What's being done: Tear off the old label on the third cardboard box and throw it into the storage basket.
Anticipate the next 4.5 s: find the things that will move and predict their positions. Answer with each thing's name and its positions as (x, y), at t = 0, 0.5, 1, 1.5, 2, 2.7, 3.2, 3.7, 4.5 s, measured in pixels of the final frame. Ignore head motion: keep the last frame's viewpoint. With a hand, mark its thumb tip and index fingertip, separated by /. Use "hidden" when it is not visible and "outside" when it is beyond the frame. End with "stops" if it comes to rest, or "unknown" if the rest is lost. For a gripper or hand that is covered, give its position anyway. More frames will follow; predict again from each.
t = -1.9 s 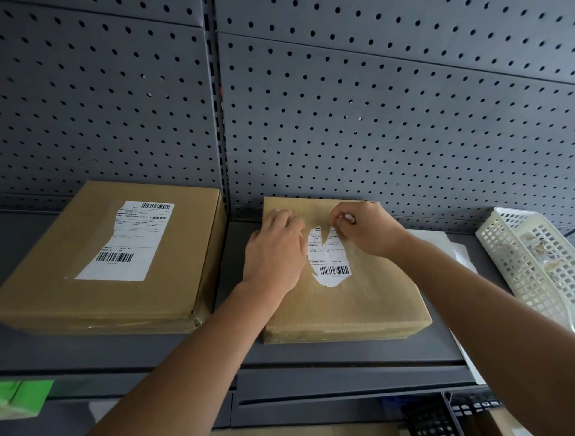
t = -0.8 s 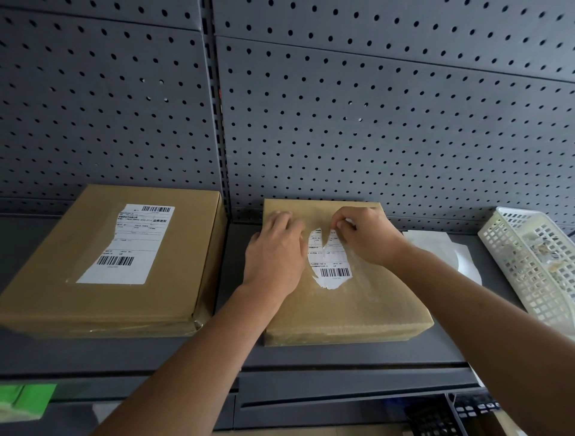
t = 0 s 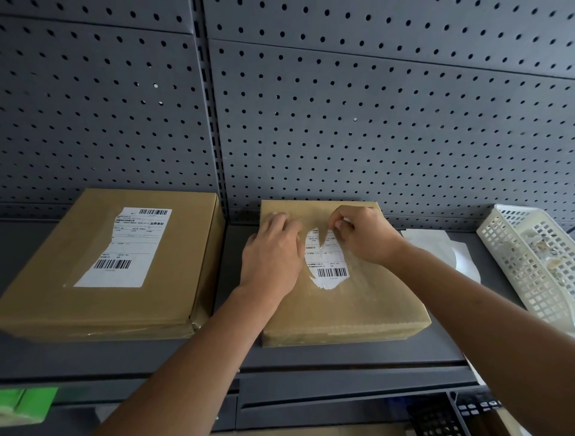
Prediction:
right hand: (346, 223)/(333, 231) (348, 222)/(335, 230) (339, 229)/(332, 232) (335, 225)/(337, 228) (337, 228)/(332, 230) (332, 237)/(333, 232) (341, 237)/(336, 242) (333, 251)/(330, 235) (342, 255)/(337, 259)

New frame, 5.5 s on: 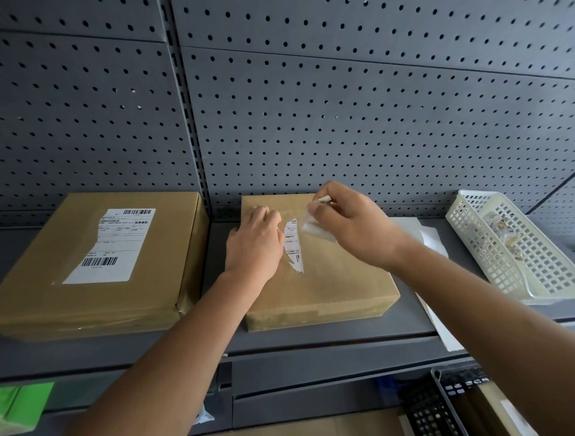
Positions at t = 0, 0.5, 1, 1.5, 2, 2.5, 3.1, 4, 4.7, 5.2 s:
torn old shipping label: (314, 230) (294, 245) stops
right hand: (307, 206)/(320, 216) (322, 212)/(304, 219) (309, 211)/(295, 220) (308, 214)/(295, 221) (310, 212)/(297, 220) (309, 214)/(296, 221) (310, 212)/(298, 219) (305, 214)/(296, 218) (298, 214)/(299, 214) (302, 217)/(301, 222)

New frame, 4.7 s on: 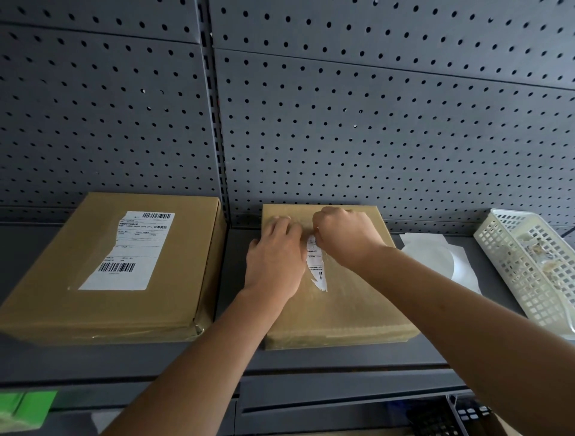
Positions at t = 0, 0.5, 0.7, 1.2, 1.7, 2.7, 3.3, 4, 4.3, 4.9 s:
torn old shipping label: (316, 263) (316, 262) (316, 262) (316, 262) (318, 263) (368, 273) (344, 274) (343, 272) (340, 277) (343, 271)
right hand: (322, 228)/(321, 227) (325, 231)/(324, 235) (323, 231)/(321, 232) (325, 235)/(320, 239) (333, 245)/(330, 251) (362, 245)/(358, 246) (323, 285)/(331, 284) (324, 287)/(327, 287) (320, 286)/(329, 288) (325, 282)/(331, 282)

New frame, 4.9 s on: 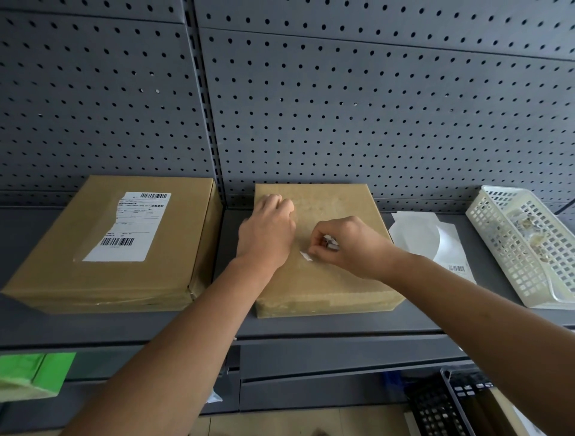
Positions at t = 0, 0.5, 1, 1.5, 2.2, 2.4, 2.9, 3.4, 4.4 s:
torn old shipping label: (330, 243) (328, 242) (326, 241) (335, 199) (419, 219) (461, 214) outside (554, 225) (530, 221)
left hand: (284, 218)/(286, 212) (282, 218)/(286, 212) (285, 217)/(286, 209) (284, 215)/(287, 206) (305, 211)/(309, 194) (334, 218)/(339, 202) (412, 233)/(419, 223) (430, 238)/(435, 230) (429, 241)/(433, 236)
right hand: (312, 253)/(318, 253) (312, 255)/(317, 258) (309, 246)/(309, 247) (334, 199)/(322, 203) (409, 227)/(396, 206) (443, 223)/(449, 201) outside (564, 224)/(558, 225) (553, 221)/(534, 217)

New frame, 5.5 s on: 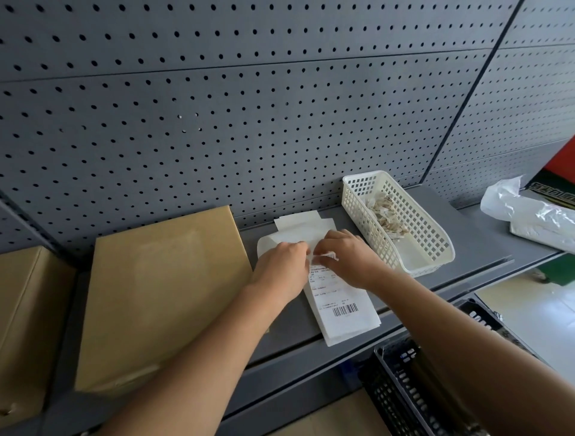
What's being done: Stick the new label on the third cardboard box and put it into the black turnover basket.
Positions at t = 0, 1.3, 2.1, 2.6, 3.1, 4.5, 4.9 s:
new white shipping label: (339, 292) (338, 277) (321, 257) (327, 259) (320, 252) (330, 276) (328, 276)
white label backing paper: (310, 256) (314, 254) (302, 236) (307, 237) (298, 225) (309, 251) (307, 253)
left hand: (306, 255)/(308, 249) (310, 233)/(315, 236) (299, 238)/(305, 248) (320, 243)/(329, 217) (300, 236)/(291, 243) (320, 217)/(311, 200) (321, 227)/(326, 222)
right hand: (314, 259)/(315, 256) (321, 235)/(316, 227) (335, 206)/(332, 207) (334, 208)/(332, 206) (349, 204)/(334, 184) (336, 230)/(331, 229) (334, 229)/(330, 227)

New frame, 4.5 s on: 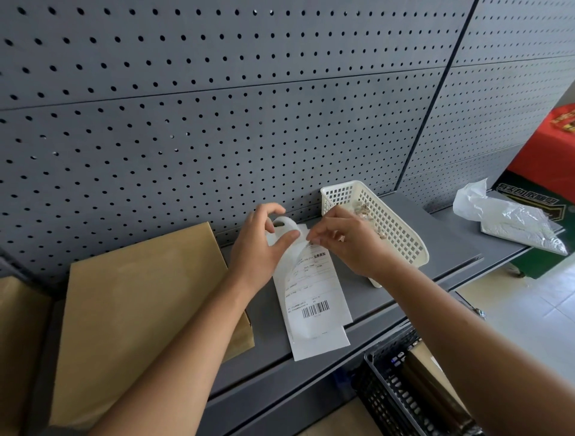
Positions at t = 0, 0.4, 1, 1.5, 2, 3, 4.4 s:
new white shipping label: (311, 286) (309, 286) (308, 284) (304, 282) (308, 253) (293, 234) (205, 233)
white label backing paper: (289, 263) (288, 264) (287, 263) (285, 253) (297, 296) (314, 276) (302, 300)
left hand: (297, 229)/(287, 213) (299, 239)/(304, 233) (301, 228)/(304, 227) (294, 221)/(299, 229) (291, 241)/(297, 225) (281, 219)/(284, 215) (188, 214)/(196, 211)
right hand: (314, 240)/(309, 240) (312, 240)/(307, 238) (309, 238)/(304, 237) (308, 234)/(305, 235) (321, 208)/(315, 203) (317, 235)/(307, 234) (275, 217)/(266, 213)

